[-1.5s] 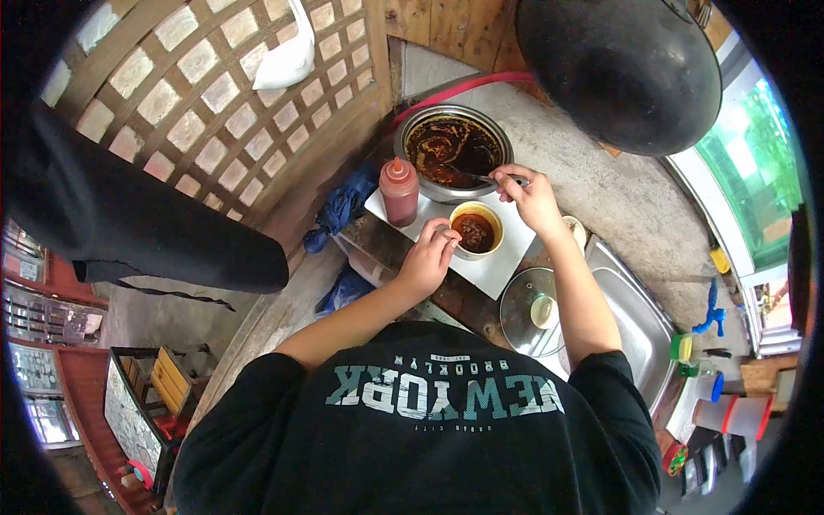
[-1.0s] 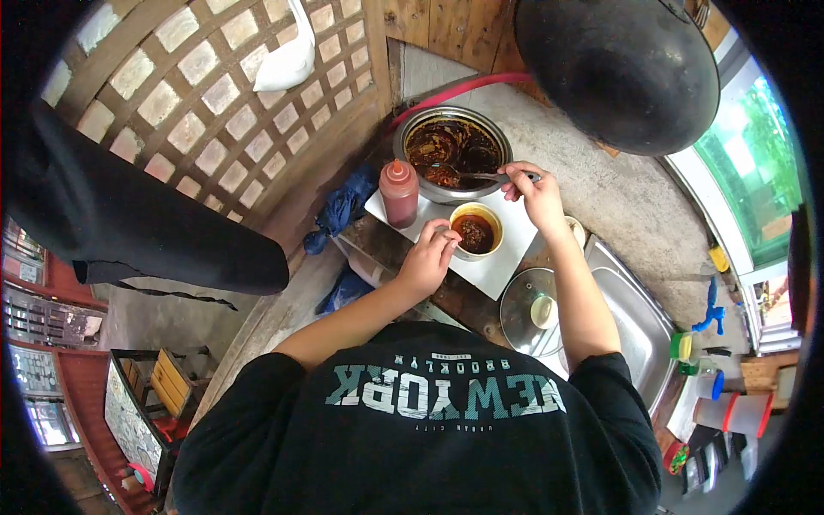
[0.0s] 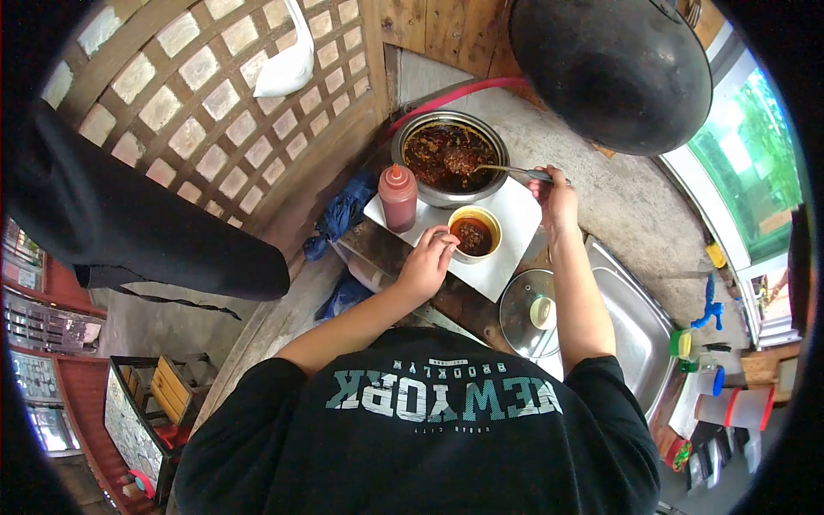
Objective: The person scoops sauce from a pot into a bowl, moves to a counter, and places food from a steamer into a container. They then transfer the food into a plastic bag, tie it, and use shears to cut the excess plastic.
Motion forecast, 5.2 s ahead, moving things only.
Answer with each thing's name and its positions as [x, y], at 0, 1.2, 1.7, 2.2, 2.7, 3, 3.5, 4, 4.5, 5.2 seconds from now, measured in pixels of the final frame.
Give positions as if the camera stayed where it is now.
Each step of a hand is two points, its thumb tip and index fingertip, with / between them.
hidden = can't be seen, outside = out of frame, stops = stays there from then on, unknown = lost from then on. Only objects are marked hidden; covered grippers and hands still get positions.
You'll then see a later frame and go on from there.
metal ladle with dark handle: [502, 167] [505, 158] [503, 166] [501, 164] [502, 162] [504, 159] [513, 159] [532, 222] [505, 256] [531, 242]
right hand: [550, 168]/[536, 169] [555, 159]/[541, 161] [550, 165]/[536, 167] [549, 163]/[536, 166] [550, 161]/[536, 163] [552, 160]/[538, 162] [565, 161]/[549, 162] [590, 222]/[572, 222] [518, 280]/[516, 271] [573, 258]/[561, 256]

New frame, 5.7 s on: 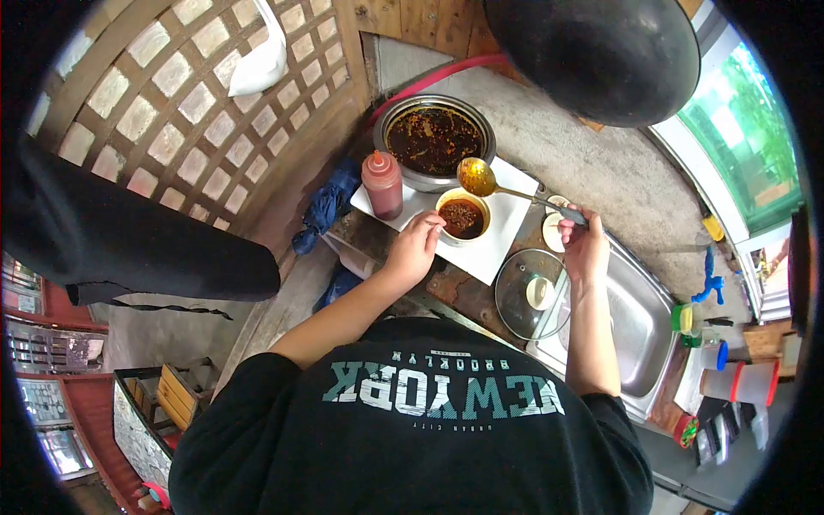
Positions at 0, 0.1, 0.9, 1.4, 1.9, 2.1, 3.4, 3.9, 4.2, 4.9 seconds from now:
metal ladle with dark handle: [524, 196] [521, 173] [485, 154] [491, 151] [496, 157] [500, 160] [495, 138] [488, 150] [503, 156] [513, 220]
right hand: [587, 209]/[570, 204] [585, 189]/[567, 185] [525, 154]/[513, 156] [544, 150]/[529, 153] [548, 158]/[534, 161] [550, 163]/[534, 166] [548, 136]/[532, 139] [539, 146]/[525, 150] [564, 154]/[548, 156] [557, 226]/[545, 227]

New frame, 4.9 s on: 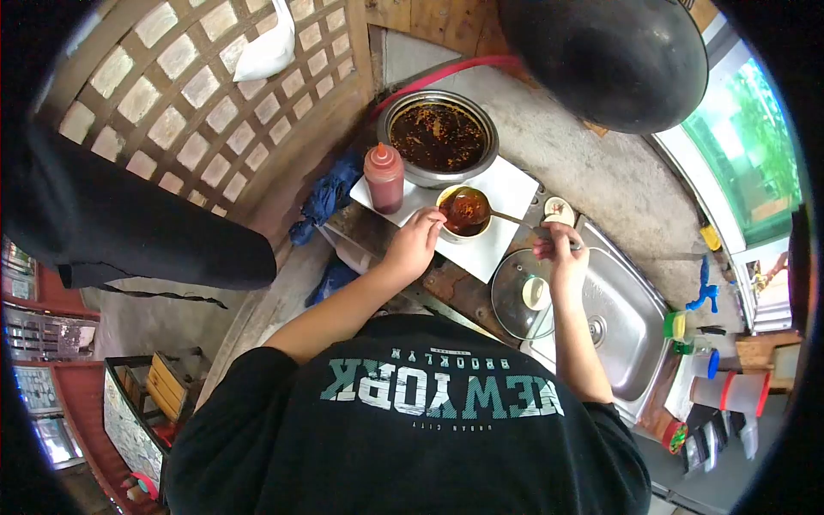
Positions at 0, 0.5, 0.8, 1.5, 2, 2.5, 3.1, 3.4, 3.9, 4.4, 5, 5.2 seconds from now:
metal ladle with dark handle: [514, 219] [520, 222] [523, 213] [500, 123] [467, 133] [485, 136] [499, 138] [501, 139] [502, 130] [498, 136] [493, 147] [507, 143]
right hand: [557, 227]/[546, 228] [567, 236]/[553, 235] [582, 223]/[565, 222] [537, 131]/[525, 129] [506, 132]/[494, 135] [535, 136]/[519, 140] [552, 139]/[534, 141] [553, 141]/[535, 143] [557, 136]/[539, 136] [551, 141]/[533, 142] [544, 148]/[528, 150] [567, 147]/[549, 149]

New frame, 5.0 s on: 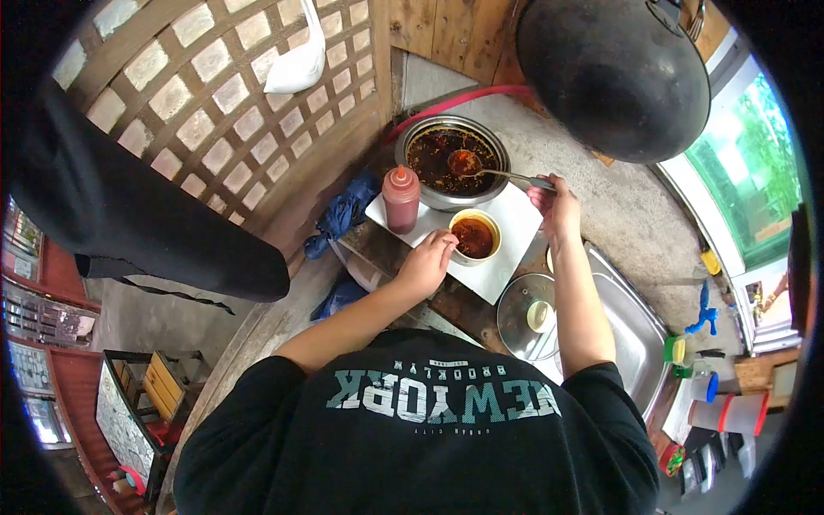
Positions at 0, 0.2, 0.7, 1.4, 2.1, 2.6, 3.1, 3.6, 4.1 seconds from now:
metal ladle with dark handle: [506, 174] [520, 171] [529, 236] [533, 245] [534, 227] [521, 162] [505, 185] [512, 167] [513, 165]
right hand: [554, 176]/[539, 178] [576, 176]/[558, 177] [587, 239]/[569, 240] [570, 264]/[558, 260] [591, 244]/[575, 238] [552, 177]/[542, 173] [548, 188]/[534, 189] [565, 175]/[548, 174] [566, 173]/[550, 172]

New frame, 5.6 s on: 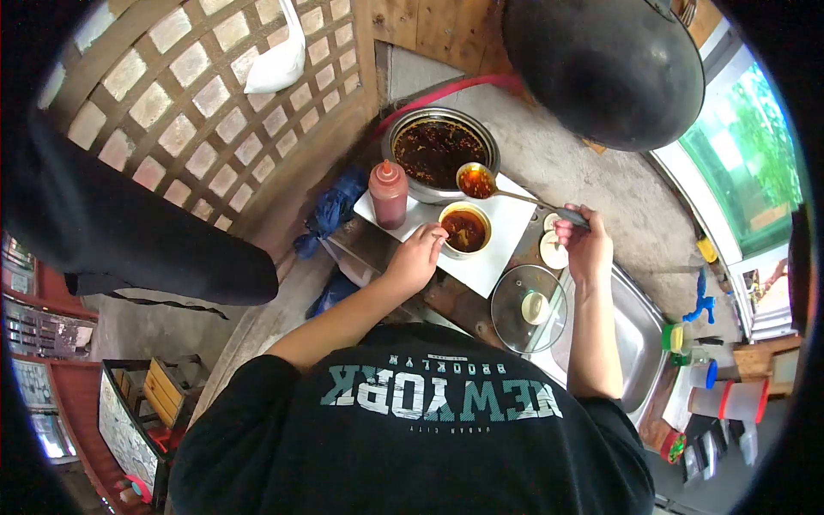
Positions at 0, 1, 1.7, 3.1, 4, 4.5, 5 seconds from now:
metal ladle with dark handle: [525, 198] [524, 238] [512, 161] [503, 170] stops
glass pot lid with white knob: [529, 309] [529, 309] [529, 309] [550, 287] [438, 149] stops
left hand: [442, 240]/[443, 235] [443, 240]/[444, 236] [403, 269]/[405, 255] [327, 330]/[327, 331] [291, 381]/[291, 382] [292, 367]/[292, 368] [298, 353]/[298, 352]
right hand: [586, 209]/[566, 207] [571, 255]/[556, 253] [547, 173]/[536, 170] [563, 270]/[570, 279] [439, 131]/[455, 132] [465, 230]/[482, 205] [442, 256]/[484, 198]

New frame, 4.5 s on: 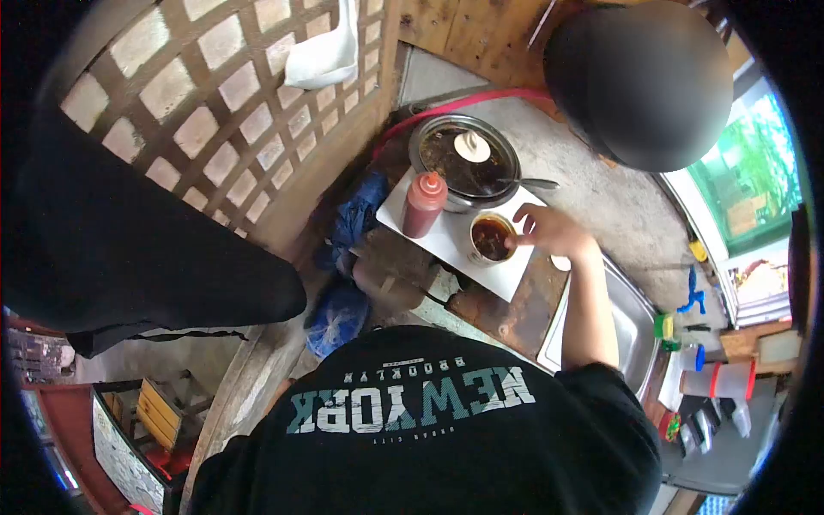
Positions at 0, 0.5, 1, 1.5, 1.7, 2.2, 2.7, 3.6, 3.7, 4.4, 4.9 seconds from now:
small cream sauce bowl: [491, 239] [488, 236] [482, 266] [360, 459] outside outside outside outside stops
left hand: [302, 381]/[301, 381] [311, 367]/[309, 366] [350, 452]/[349, 451] [398, 510]/[397, 506] outside outside outside outside outside unknown
right hand: [509, 244]/[519, 218] [475, 265]/[513, 209] [486, 294]/[498, 237] [385, 472]/[330, 474] outside outside unknown

